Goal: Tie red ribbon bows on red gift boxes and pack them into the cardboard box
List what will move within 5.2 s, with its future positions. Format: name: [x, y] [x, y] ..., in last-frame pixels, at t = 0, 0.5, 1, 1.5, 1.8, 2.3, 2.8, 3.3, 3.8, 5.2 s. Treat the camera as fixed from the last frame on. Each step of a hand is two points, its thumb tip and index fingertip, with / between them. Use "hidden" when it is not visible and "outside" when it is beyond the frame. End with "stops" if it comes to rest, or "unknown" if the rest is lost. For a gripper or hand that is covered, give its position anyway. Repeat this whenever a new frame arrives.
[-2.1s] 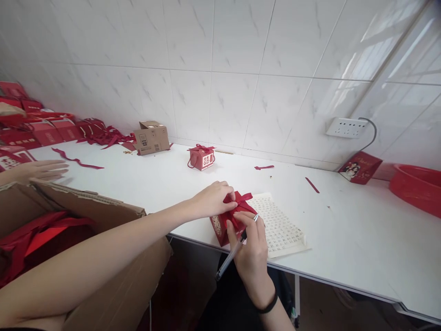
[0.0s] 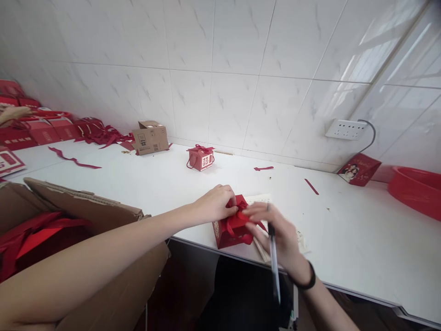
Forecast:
black and clear pen: [274, 257] [267, 218] [274, 210] [278, 212] [277, 210] [279, 211] [280, 209] [279, 209] [279, 210] [283, 211]
left hand: [237, 208]/[234, 211] [235, 209]/[233, 212] [237, 209]/[238, 211] [242, 209]/[240, 210] [238, 205]/[238, 209] [239, 206]/[239, 211] [238, 207]/[238, 211] [241, 210]/[238, 213] [225, 201]/[221, 203] [232, 211]/[228, 205]
right hand: [247, 225]/[247, 226] [242, 209]/[245, 205] [247, 198]/[251, 201] [249, 197]/[254, 200] [249, 198]/[250, 200] [251, 198]/[248, 198] [251, 199]/[250, 197] [249, 198]/[245, 197] [250, 201]/[248, 200] [252, 210]/[255, 203]

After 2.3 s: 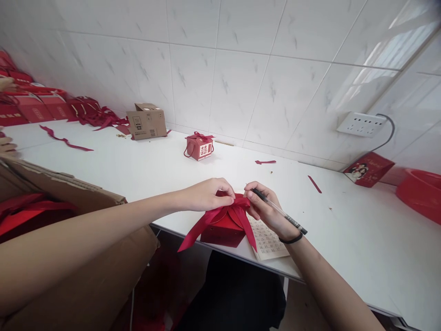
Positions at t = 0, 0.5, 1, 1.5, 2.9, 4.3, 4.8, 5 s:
red gift box with long ribbon bow: [224, 222] [224, 225] [224, 225] [225, 221] [230, 221] stops
left hand: [234, 201]/[233, 207] [232, 203]/[232, 206] [235, 206]/[231, 209] [219, 195]/[214, 197] [225, 206]/[221, 199] [230, 202]/[211, 211] [229, 206]/[213, 208] [231, 201]/[216, 207]
right hand: [247, 193]/[244, 193] [247, 195]/[246, 192] [245, 194]/[241, 192] [246, 197]/[245, 195] [248, 206]/[251, 199] [248, 195]/[249, 197] stops

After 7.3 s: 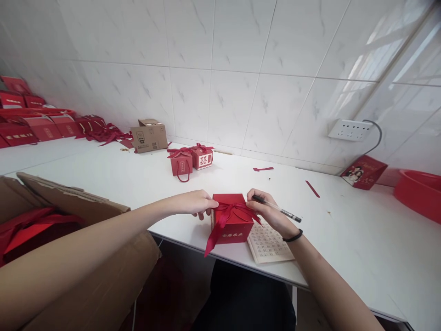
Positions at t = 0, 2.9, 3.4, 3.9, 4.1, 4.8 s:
red gift box with long ribbon bow: [231, 219] [34, 259] [8, 278] outside outside hidden
black and clear pen: [276, 209] [138, 316] [76, 304] [189, 283] [218, 279] [357, 290]
left hand: [221, 205]/[209, 214] outside/[6, 244] outside/[57, 236] outside outside unknown
right hand: [246, 202]/[251, 203] [119, 279]/[131, 259] outside/[49, 273] [161, 237]/[169, 236] [198, 246]/[196, 249] [330, 245]/[315, 247]

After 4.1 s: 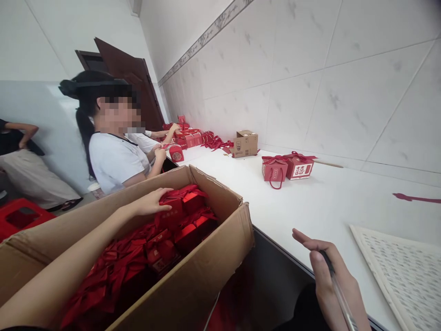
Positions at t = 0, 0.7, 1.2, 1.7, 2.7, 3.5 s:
black and clear pen: [339, 292] hidden outside outside outside outside
paper pad with handwriting: [403, 274] [403, 274] [432, 285] [399, 272] [413, 277] [413, 277]

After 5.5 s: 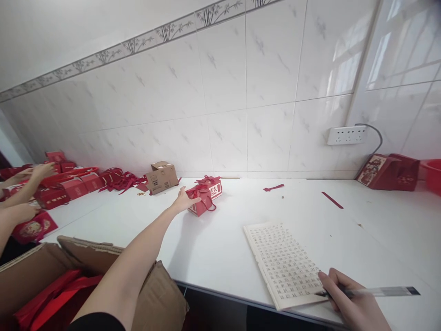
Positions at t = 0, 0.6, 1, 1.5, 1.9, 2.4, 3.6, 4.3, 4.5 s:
red gift box with rope handle: hidden [242, 254] [242, 253] [243, 261] stops
black and clear pen: [369, 292] [269, 221] [269, 224] [275, 226] [280, 230] [286, 236] [299, 245] [284, 232] [278, 233]
right hand: [319, 268]/[339, 301] [247, 210]/[250, 219] [247, 215]/[247, 216] [249, 221]/[255, 220] [252, 234]/[258, 234] [255, 247]/[268, 240] [265, 262]/[278, 252] [253, 224]/[262, 225] [248, 230]/[258, 225]

